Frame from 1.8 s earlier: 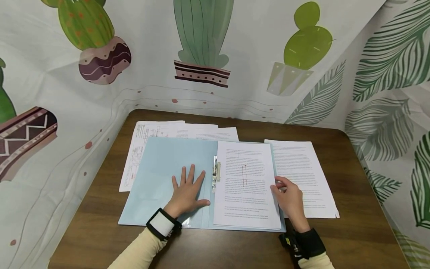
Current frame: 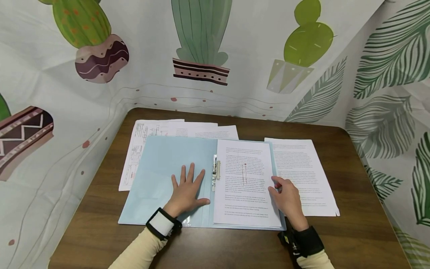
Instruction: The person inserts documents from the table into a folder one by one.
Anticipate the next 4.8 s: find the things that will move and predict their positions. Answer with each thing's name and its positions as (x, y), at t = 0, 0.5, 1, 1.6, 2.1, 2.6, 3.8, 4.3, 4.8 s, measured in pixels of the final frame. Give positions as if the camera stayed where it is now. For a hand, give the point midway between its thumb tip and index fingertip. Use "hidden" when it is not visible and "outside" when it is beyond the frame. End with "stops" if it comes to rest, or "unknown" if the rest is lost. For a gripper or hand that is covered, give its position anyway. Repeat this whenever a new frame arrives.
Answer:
technical drawing sheet: (138, 143) (138, 143) (138, 143) (138, 143) (138, 143) (138, 143) (149, 140) (149, 142) (147, 145)

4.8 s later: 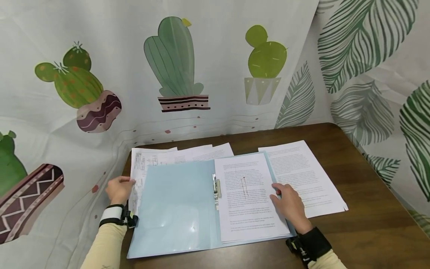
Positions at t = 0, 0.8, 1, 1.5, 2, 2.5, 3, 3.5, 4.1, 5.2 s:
technical drawing sheet: (140, 172) (138, 171) (137, 171) (133, 164) (131, 151) (148, 146) (169, 148) (205, 160) (231, 171) (244, 184)
left hand: (129, 180) (119, 160) (116, 158) (101, 151) (95, 143) (112, 143) (138, 146) (176, 155) (200, 165) (217, 176)
right hand: (269, 191) (269, 191) (269, 191) (269, 190) (269, 190) (271, 188) (270, 183) (261, 176) (266, 174) (273, 183)

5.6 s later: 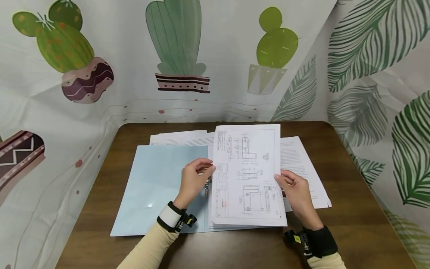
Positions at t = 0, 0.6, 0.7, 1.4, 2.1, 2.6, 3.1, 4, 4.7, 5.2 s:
technical drawing sheet: (247, 175) (248, 175) (248, 176) (245, 180) (241, 181) stops
left hand: (211, 165) (199, 171) (197, 173) (194, 186) stops
right hand: (271, 174) (272, 172) (271, 172) (267, 175) (262, 175) (260, 176) stops

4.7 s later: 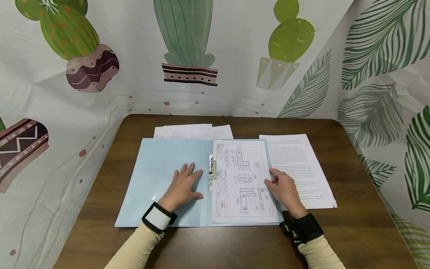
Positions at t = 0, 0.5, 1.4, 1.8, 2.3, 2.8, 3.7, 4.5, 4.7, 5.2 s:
right hand: (265, 175) (265, 175) (292, 161) (301, 161) (304, 165) (304, 167) (307, 162) (319, 165) stops

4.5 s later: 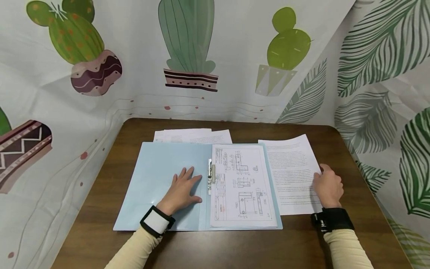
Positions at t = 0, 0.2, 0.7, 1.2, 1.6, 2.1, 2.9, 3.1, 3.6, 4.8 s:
printed text sheet: (292, 175) (292, 175) (293, 174) (300, 170) (315, 162) (314, 154) (283, 164) (276, 166) (264, 171) (244, 177)
right hand: (317, 170) (317, 171) (316, 170) (326, 164) (345, 157) (345, 155) (309, 162) (301, 164) (287, 168) (266, 173)

